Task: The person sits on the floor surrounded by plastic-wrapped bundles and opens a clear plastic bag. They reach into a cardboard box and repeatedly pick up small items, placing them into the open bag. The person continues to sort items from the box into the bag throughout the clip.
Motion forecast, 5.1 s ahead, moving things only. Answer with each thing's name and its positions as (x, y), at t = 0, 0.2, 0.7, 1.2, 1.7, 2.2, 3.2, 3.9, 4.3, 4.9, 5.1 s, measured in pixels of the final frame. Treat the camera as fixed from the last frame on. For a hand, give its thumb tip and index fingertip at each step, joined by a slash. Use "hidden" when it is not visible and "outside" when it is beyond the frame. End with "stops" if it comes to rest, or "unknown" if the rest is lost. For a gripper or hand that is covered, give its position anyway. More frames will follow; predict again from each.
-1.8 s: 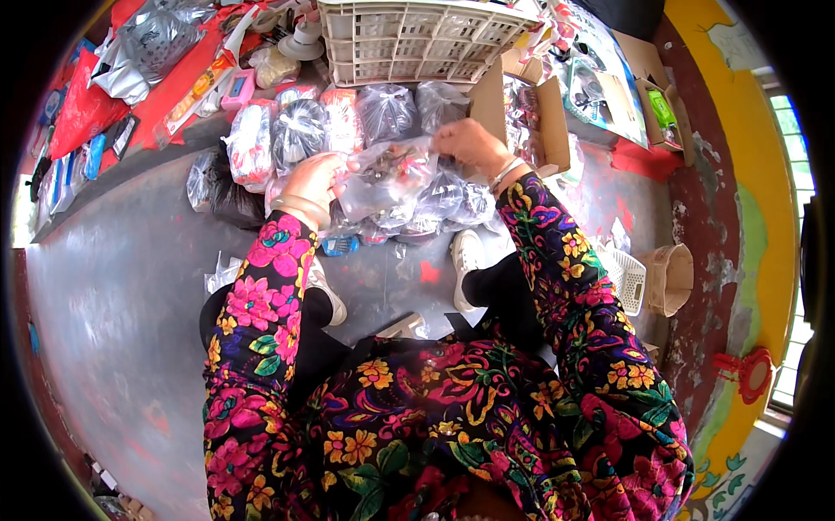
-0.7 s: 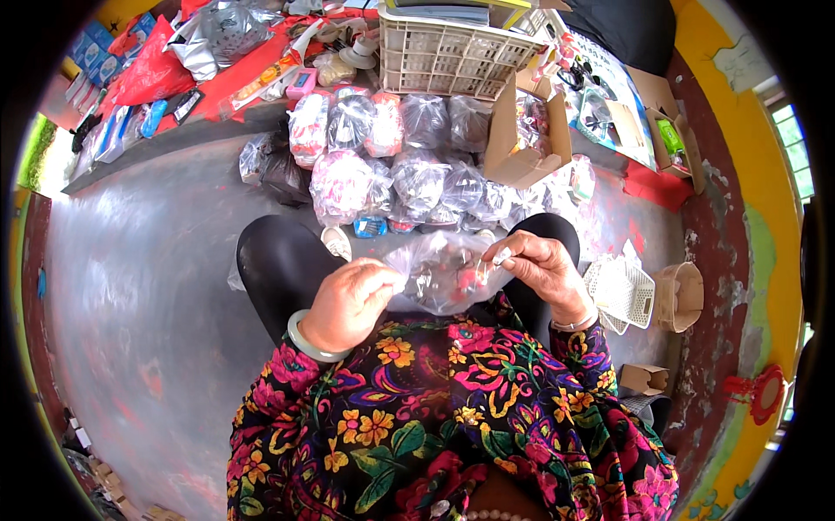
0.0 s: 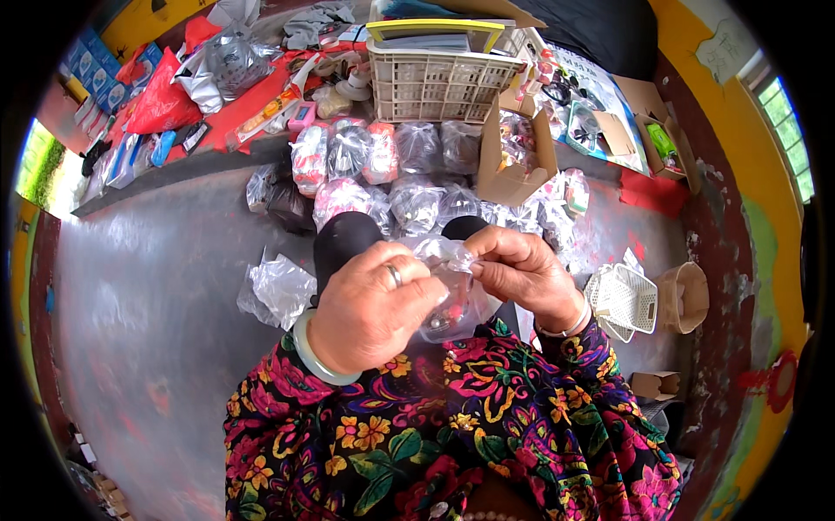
clear plastic bag of small colorful items: (450, 293) (450, 294) (453, 292) (463, 290) (451, 280) (454, 274) (438, 251) (435, 240) stops
left hand: (428, 301)/(438, 289) (442, 293)/(452, 281) (455, 278)/(455, 273) (464, 276)/(469, 265) (462, 232)/(462, 229) (457, 261)/(449, 221) (434, 212)/(445, 205) (421, 219)/(422, 209) (405, 233)/(405, 225) (415, 225)/(407, 233) (414, 213)/(416, 223)
right hand: (476, 272)/(461, 260) (461, 280)/(442, 262) (454, 264)/(443, 231) (454, 248)/(447, 255) (453, 253)/(449, 261) (466, 217)/(463, 246) (455, 227)/(458, 214) (463, 240)/(463, 229) (478, 257)/(484, 254) (460, 232)/(464, 234) (454, 215)/(451, 233)

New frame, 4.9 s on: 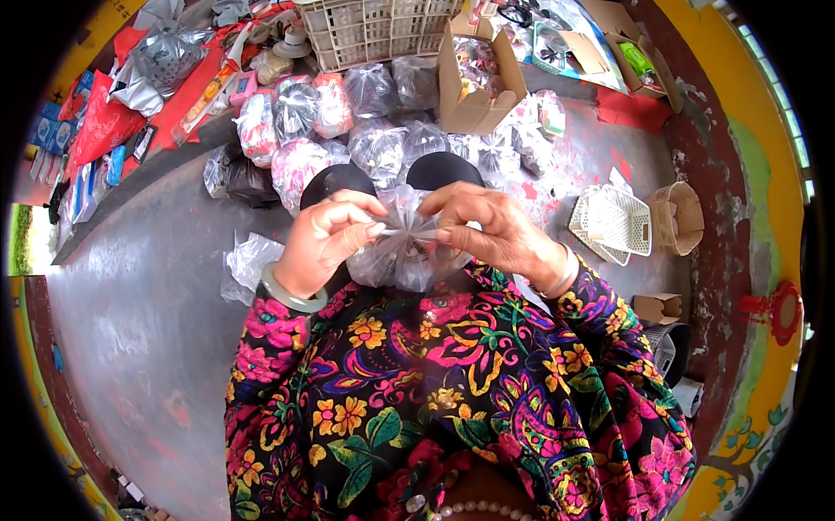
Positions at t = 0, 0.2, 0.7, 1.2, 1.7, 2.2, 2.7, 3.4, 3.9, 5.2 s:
clear plastic bag of small colorful items: (406, 245) (402, 254) (404, 247) (413, 250) (388, 231) (409, 239) (412, 243) (407, 245) (408, 245) (412, 236)
left hand: (377, 230)/(369, 239) (372, 219)/(377, 233) (415, 255)/(404, 260) (409, 255)/(396, 263) (411, 242)/(414, 240) (399, 235)/(398, 255) (411, 243)/(418, 230) (387, 231)/(386, 218) (397, 240)/(396, 230) (385, 227)/(386, 216)
right hand: (439, 237)/(446, 237) (429, 217)/(427, 240) (445, 199)/(446, 227) (451, 203)/(454, 222) (405, 238)/(410, 227) (416, 248)/(411, 241) (415, 237)/(412, 238) (417, 232)/(412, 238) (418, 235)/(408, 222) (434, 252)/(436, 243)

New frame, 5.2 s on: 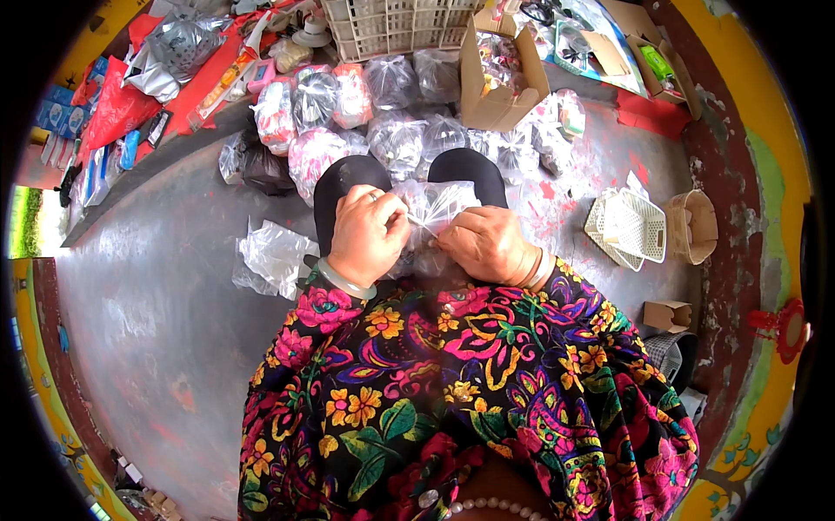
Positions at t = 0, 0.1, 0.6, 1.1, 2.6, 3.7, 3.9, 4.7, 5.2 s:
clear plastic bag of small colorful items: (428, 228) (424, 227) (425, 221) (363, 178) (377, 155) (356, 155) (353, 159) (337, 152) (333, 151)
left hand: (401, 218)/(402, 207) (402, 213)/(398, 192) (390, 220)/(379, 198) (313, 199)/(343, 170) (367, 207)/(351, 197) (370, 226)/(374, 222) (375, 219)/(382, 217) stops
right hand: (450, 245)/(452, 236) (461, 233)/(475, 225) (470, 247)/(468, 229) (430, 209)/(427, 134) (388, 159)/(396, 160) (365, 153)/(384, 153) (368, 157)/(380, 158) (353, 169)/(338, 136) (342, 181)/(334, 144)

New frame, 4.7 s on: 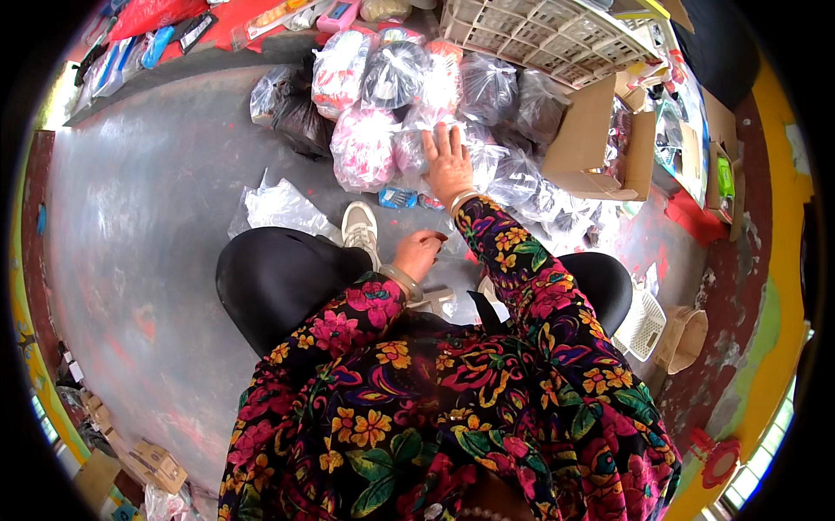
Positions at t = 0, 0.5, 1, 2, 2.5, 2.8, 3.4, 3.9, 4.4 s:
left hand: (438, 240)/(445, 240) (436, 239)/(444, 239) (394, 218)/(392, 218) (393, 182)/(403, 175) (391, 175)/(396, 165) (403, 190)/(401, 179) (374, 200)/(384, 189) (368, 195)/(381, 204) (368, 182)/(381, 181)
right hand: (427, 170)/(425, 131) (414, 181)/(417, 138) (442, 193)/(446, 178) (426, 168)/(434, 174) (422, 166)/(430, 172) (428, 169)/(433, 174) (417, 176)/(418, 186) (428, 179)/(448, 154) (418, 189)/(417, 160)

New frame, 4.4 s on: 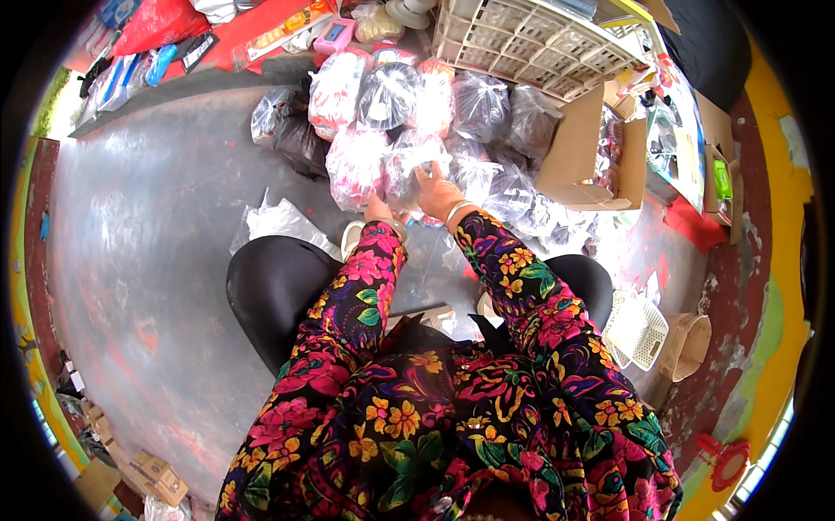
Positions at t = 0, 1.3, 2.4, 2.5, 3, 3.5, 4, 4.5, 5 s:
left hand: (374, 191)/(386, 190) (296, 273)/(289, 248) (366, 281)/(365, 261) (366, 281)/(365, 261) (425, 220)/(436, 195) (417, 199)/(427, 159) (410, 197)/(418, 160) (420, 204)/(424, 162) (359, 139)/(351, 115)
right hand: (423, 197)/(421, 169) (501, 208)/(497, 207) (461, 195)/(460, 195) (456, 203)/(456, 203) (457, 205)/(455, 204) (453, 212)/(455, 207) (449, 211)/(448, 206) (450, 203)/(447, 206) (464, 182)/(467, 175)

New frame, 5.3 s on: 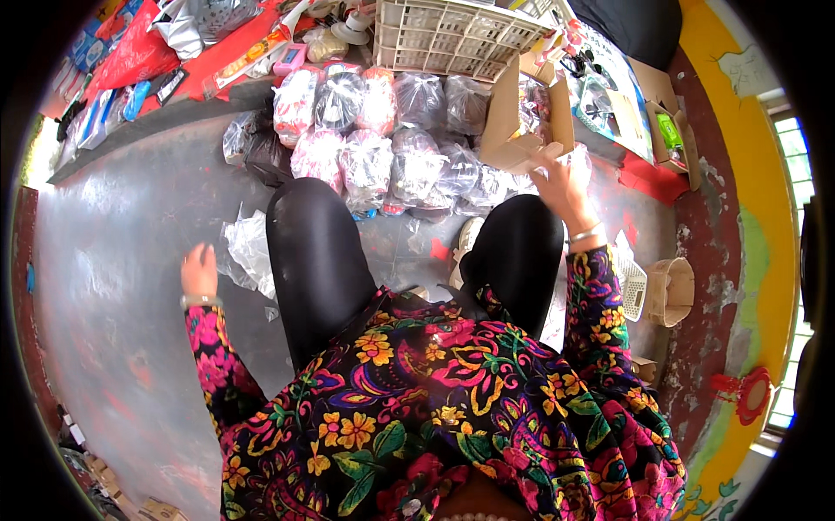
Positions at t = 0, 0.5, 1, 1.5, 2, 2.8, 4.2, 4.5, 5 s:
left hand: (209, 249)/(201, 246) (255, 282)/(253, 281) (453, 209)/(457, 206) (431, 216)/(428, 221) (426, 237)/(425, 237) (440, 226)/(444, 219) (427, 217)/(422, 219) (424, 193)/(427, 171) (407, 211)/(418, 189)
right hand: (534, 174)/(533, 164) (509, 183)/(513, 181) (448, 189)/(461, 188) (463, 168)/(449, 180) (461, 171)/(454, 178) (462, 177)/(455, 182) (473, 190)/(486, 197) (453, 177)/(460, 163) (451, 198)/(459, 176)

